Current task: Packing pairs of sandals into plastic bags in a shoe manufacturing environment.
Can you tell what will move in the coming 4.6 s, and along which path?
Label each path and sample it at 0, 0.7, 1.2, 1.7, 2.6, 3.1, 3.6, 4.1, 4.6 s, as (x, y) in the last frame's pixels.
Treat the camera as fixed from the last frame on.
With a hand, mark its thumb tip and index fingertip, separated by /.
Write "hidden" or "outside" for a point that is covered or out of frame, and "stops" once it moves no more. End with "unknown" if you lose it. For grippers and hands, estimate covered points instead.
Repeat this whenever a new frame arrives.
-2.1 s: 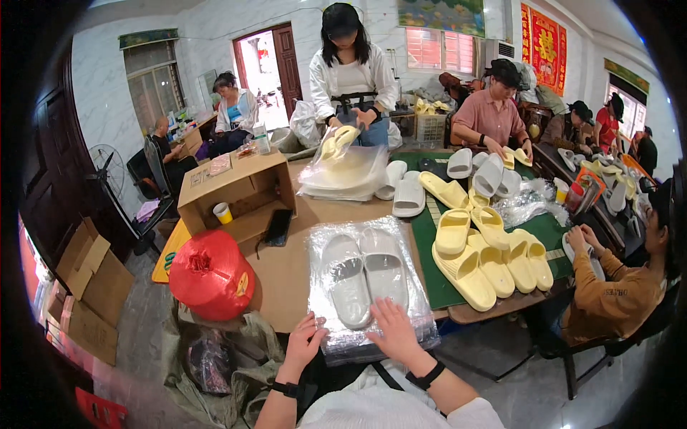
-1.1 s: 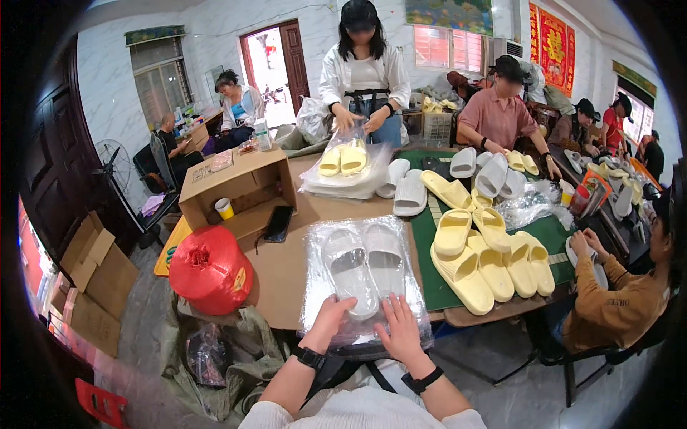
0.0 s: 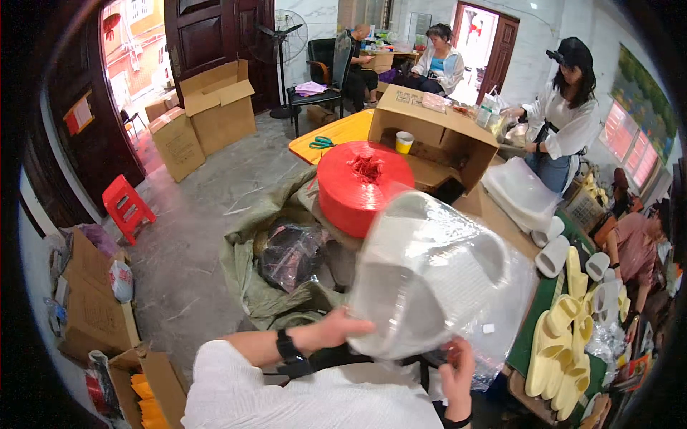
bagged pair of gray sandals: (424, 277) (283, 262) hidden hidden hidden hidden hidden hidden hidden
pair of yellow sandals: (569, 298) (569, 298) (569, 298) (569, 298) (568, 323) (591, 287) (490, 292) (491, 299) (490, 301)
left hand: (370, 328)/(382, 309) (258, 275)/(264, 276) (338, 248)/(338, 249) (334, 282)/(329, 274) (447, 331)/(460, 311) stops
right hand: (438, 363)/(451, 342) (330, 351)/(326, 349) (362, 348)/(359, 346) (397, 352)/(394, 344) (552, 320)/(563, 324) (585, 318)/(589, 308) (496, 320)/(498, 307) (497, 315)/(510, 304) (497, 298)/(501, 306)

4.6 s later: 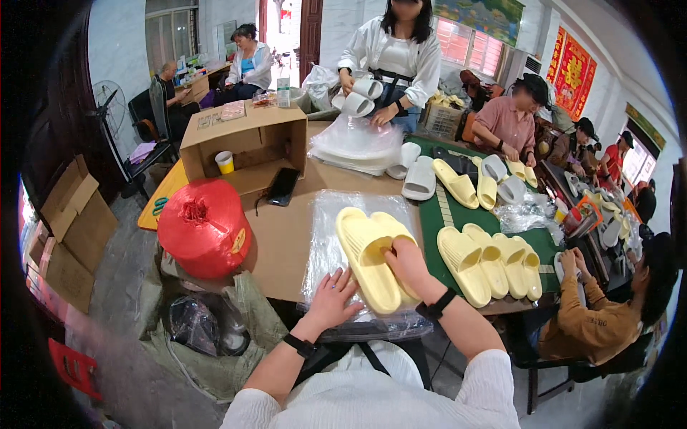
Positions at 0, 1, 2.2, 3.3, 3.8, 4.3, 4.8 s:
pair of yellow sandals: (379, 257) (458, 299) (409, 331) (374, 248) stops
left hand: (361, 305)/(357, 279) (354, 306)/(359, 278) (372, 282)/(378, 276) (368, 304)/(380, 293) (332, 317)/(318, 286) (325, 313)/(318, 288) (314, 307)/(320, 291)
right hand: (383, 251)/(394, 255) (457, 308)/(451, 304) (413, 339)/(422, 337) (372, 255)/(378, 247) (399, 317)/(405, 303) (391, 294)/(408, 278) (429, 316)/(430, 307)

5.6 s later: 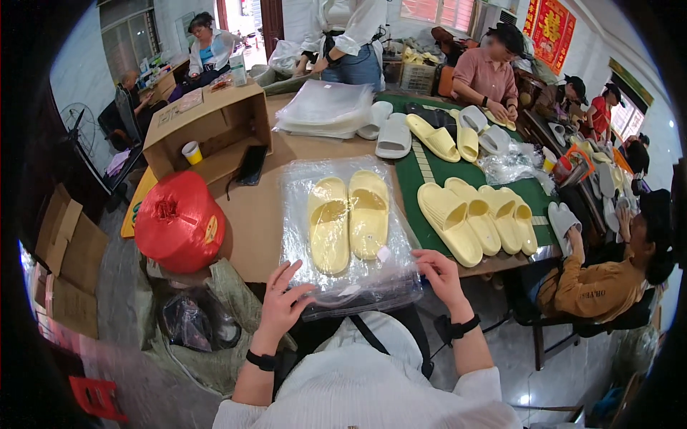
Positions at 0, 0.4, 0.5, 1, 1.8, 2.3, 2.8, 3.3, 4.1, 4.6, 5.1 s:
pair of yellow sandals: (349, 221) (351, 225) (349, 226) (349, 226) (351, 222) (365, 221) (212, 304) (208, 339) hidden hidden hidden
clear plastic bag: (347, 230) (349, 229) (348, 230) (347, 226) (348, 221) (371, 219) (221, 300) (213, 337) hidden hidden hidden
left hand: (306, 294)/(306, 282) (303, 271)/(304, 277) (305, 268)/(303, 275) (309, 263)/(302, 270) (337, 252)/(325, 243) (347, 276)/(346, 253) (205, 360)/(201, 334) (204, 355)/(198, 338) (257, 349)/(249, 339) (283, 315)/(272, 284) (338, 299)/(334, 269)
right hand: (421, 265)/(419, 261) (414, 253)/(416, 252) (411, 256)/(415, 251) (372, 258)/(380, 245) (376, 255)/(387, 242) (385, 260)/(392, 242) (336, 321)/(335, 295) (276, 340)/(285, 333) (268, 346)/(269, 343) (402, 253)/(404, 246) (456, 210)/(462, 208)

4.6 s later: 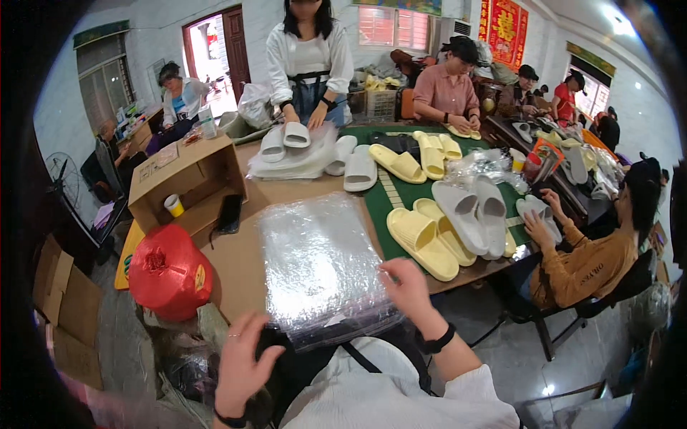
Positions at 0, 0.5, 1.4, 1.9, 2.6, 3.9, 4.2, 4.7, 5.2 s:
pair of yellow sandals: (433, 238) (432, 235) (359, 268) (418, 288) (384, 325) (320, 262) (321, 266) (321, 266) (324, 260)
clear plastic bag: (322, 263) (322, 263) (308, 260) (316, 259) (314, 256) (320, 269) (322, 271) (323, 268) (324, 263)
left hand: (275, 349)/(261, 322) (327, 330)/(319, 303) (332, 328)/(323, 300) (330, 320)/(327, 303) (320, 296)/(323, 288) (317, 330)/(318, 322) (278, 313)/(268, 300) (276, 319)/(278, 316) (284, 319)/(289, 319)
right hand: (379, 278)/(379, 272) (429, 228)/(436, 226) (365, 268)/(374, 267) (429, 290)/(425, 288) (391, 338)/(398, 329) (322, 288)/(329, 266) (385, 346)/(385, 352) (389, 289)/(392, 287) (397, 279)/(394, 280)

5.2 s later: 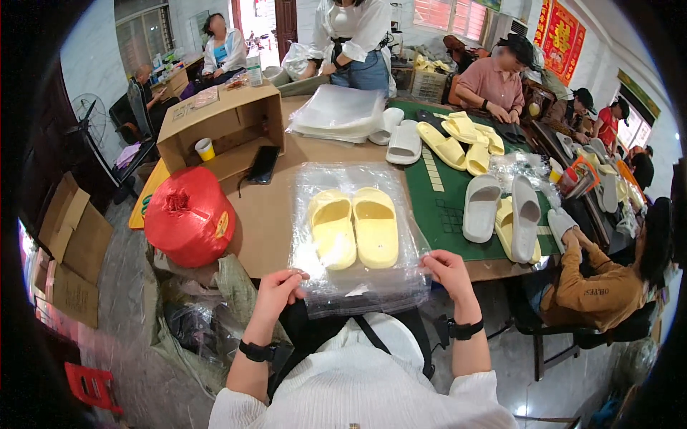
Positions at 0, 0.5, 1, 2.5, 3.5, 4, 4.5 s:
pair of yellow sandals: (354, 227) (349, 227) (349, 227) (385, 210) (199, 345) hidden hidden
clear plastic bag: (355, 231) (350, 232) (350, 230) (386, 209) (200, 345) hidden hidden
left hand: (302, 281)/(307, 282) (303, 285)/(307, 278) (339, 288)/(335, 260) (360, 267)/(370, 244) (189, 377)/(179, 351) (247, 325)/(238, 312) (243, 332)/(247, 318)
right hand: (424, 260)/(421, 262) (414, 271)/(414, 262) (362, 282)/(370, 253) (411, 261)/(416, 239) (284, 347)/(267, 343) (279, 336)/(266, 332) (258, 350)/(246, 342)

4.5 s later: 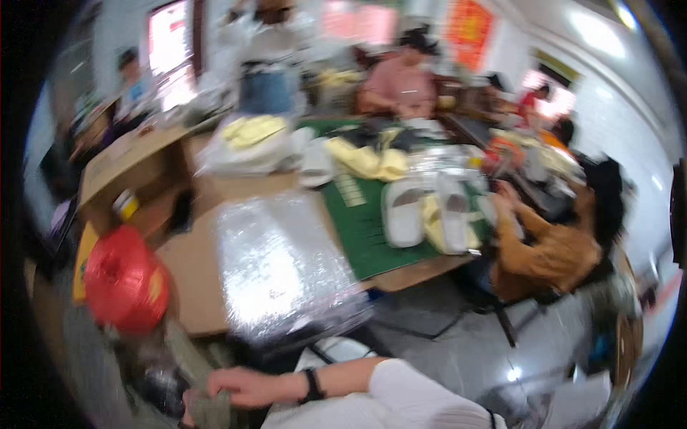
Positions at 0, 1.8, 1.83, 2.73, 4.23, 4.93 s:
pair of gray sandals: (427, 212) (435, 211) (436, 211) (312, 238) (372, 246) (351, 323)
clear plastic bag: (284, 266) (284, 266) (284, 266) (284, 266) (286, 256) (285, 252)
left hand: (212, 383)/(212, 367) (297, 306)/(283, 278) (294, 304)/(281, 277) (294, 309)/(280, 286) (289, 309)/(281, 286) (287, 294)/(290, 278)
right hand: (231, 400)/(217, 395) (415, 231)/(426, 227) (415, 231)/(424, 228) (340, 267)/(343, 257) (378, 243)/(388, 248) (363, 332)/(368, 324)

